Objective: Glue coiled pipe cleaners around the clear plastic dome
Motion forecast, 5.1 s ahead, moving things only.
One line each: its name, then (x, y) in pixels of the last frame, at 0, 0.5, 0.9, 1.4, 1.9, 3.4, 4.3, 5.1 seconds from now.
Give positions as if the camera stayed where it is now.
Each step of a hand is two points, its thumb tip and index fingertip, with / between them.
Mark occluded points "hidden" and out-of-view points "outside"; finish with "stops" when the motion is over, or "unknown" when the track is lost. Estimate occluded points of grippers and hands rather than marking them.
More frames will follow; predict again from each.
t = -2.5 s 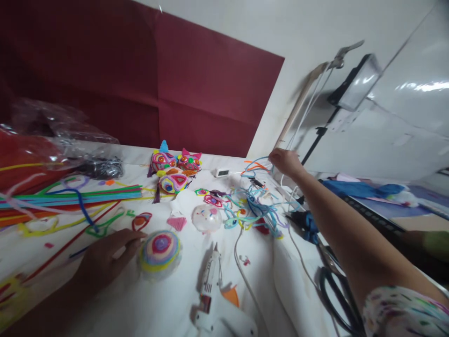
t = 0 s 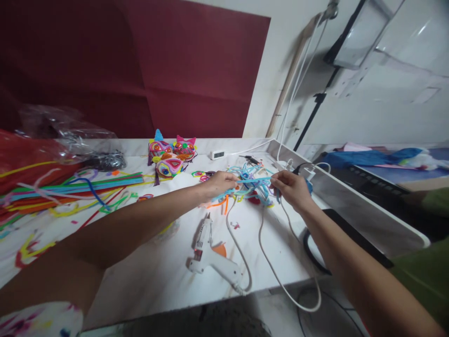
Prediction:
pale pink pipe cleaner: hidden hidden hidden hidden hidden (227, 182) (229, 188) (250, 192)
left hand: (236, 185)/(241, 186) (229, 186)/(228, 188) (225, 177)/(224, 174) (221, 166)/(219, 165) unknown

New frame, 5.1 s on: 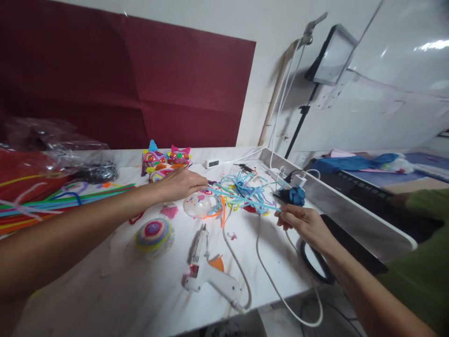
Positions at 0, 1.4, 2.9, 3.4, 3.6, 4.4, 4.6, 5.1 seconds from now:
pale pink pipe cleaner: (246, 201) (240, 159) (243, 198) (229, 212) (223, 213) (190, 246) (166, 257) (147, 250)
left hand: (205, 188)/(206, 189) (216, 169)/(215, 164) (219, 217)/(219, 217) (187, 225)/(184, 235) (172, 216)/(178, 218) (103, 241)/(112, 242) (85, 248)/(94, 250) (42, 275)/(53, 271)
right hand: (271, 211)/(276, 223) (261, 163)/(264, 169) (272, 195)/(272, 199) (265, 208)/(268, 213) (259, 214)/(266, 221) (246, 258)/(255, 264) unknown

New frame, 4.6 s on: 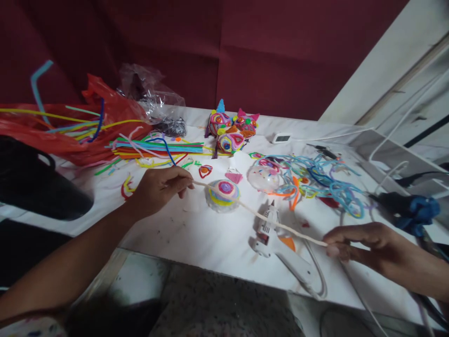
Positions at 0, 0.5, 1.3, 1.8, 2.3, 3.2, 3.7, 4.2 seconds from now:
pale pink pipe cleaner: (258, 214) (232, 201) (250, 209) (281, 224) (309, 224) (255, 175) (249, 155) (239, 169)
left hand: (190, 181)/(192, 186) (164, 191)/(169, 191) (180, 201)/(180, 199) (205, 210)/(206, 209) (224, 197)/(223, 197) (208, 160)/(209, 162) (213, 169)/(212, 171) (208, 166)/(208, 168)

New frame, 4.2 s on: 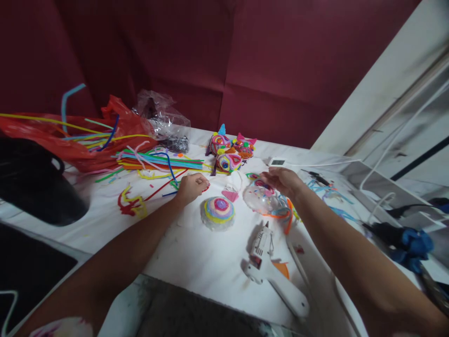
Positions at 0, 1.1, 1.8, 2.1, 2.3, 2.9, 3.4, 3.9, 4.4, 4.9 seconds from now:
white hot glue gun: (268, 269) (266, 265) (290, 270) (284, 267) (283, 261) (272, 276) (258, 277) stops
pale pink pipe cleaner: (236, 187) (243, 181) stops
left hand: (207, 182)/(207, 184) (222, 213)/(228, 196) (216, 228)/(229, 200) (214, 224)/(229, 200) stops

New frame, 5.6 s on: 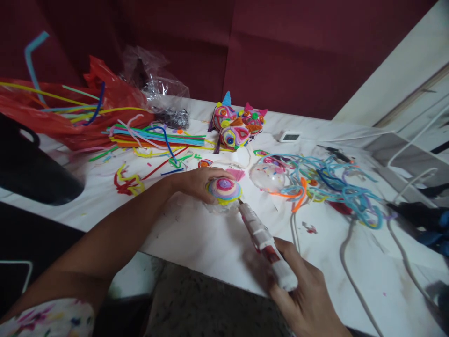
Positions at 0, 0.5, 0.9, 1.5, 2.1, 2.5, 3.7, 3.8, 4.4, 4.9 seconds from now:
white hot glue gun: (270, 251) (270, 251) (271, 251) (274, 247) (274, 260) (277, 254) (262, 237) (264, 237) (272, 247) (272, 247)
pale pink pipe cleaner: (249, 157) (249, 157) (249, 157) (249, 157) (249, 157) (249, 157) (249, 157) (249, 157) (249, 157) (224, 154)
left hand: (214, 203)/(233, 180) (213, 203)/(233, 180) (215, 205)/(234, 180) (213, 206)/(233, 183) (213, 205)/(233, 183) (213, 206)/(234, 183) (210, 205)/(232, 183) (210, 205)/(232, 183) (214, 206)/(233, 176) (210, 160)/(213, 156)
right hand: (265, 265)/(256, 253) (266, 267)/(256, 254) (265, 271)/(255, 253) (274, 267)/(261, 249) (270, 274)/(259, 261) (272, 272)/(260, 257) (270, 251)/(261, 232) (272, 251)/(263, 230) (261, 192)/(251, 189) (218, 163)/(222, 158)

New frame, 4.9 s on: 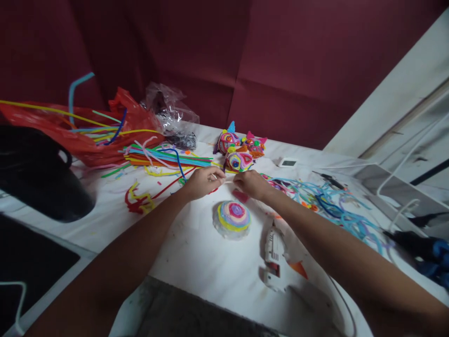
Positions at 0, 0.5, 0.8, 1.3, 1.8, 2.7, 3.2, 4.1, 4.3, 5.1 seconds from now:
pale pink pipe cleaner: (231, 176) (242, 183) (253, 194) (262, 206) (281, 230) (297, 209) (297, 206) (294, 202) (288, 194) (275, 188)
left hand: (222, 182)/(224, 178) (227, 186)/(229, 188) (238, 194)/(237, 195) (251, 205)/(250, 207) (240, 222)/(252, 205) (234, 233)/(250, 209) (241, 233)/(250, 207) (239, 231)/(249, 206) (236, 230)/(248, 205) (231, 230)/(247, 206)
right hand: (225, 184)/(228, 180) (251, 185)/(245, 189) (249, 197)/(247, 199) (255, 208)/(252, 216) (263, 232)/(261, 241) (255, 232)/(256, 243) (254, 232)/(257, 243) (257, 227)/(254, 233) (257, 226)/(256, 234) (255, 218)/(251, 228)

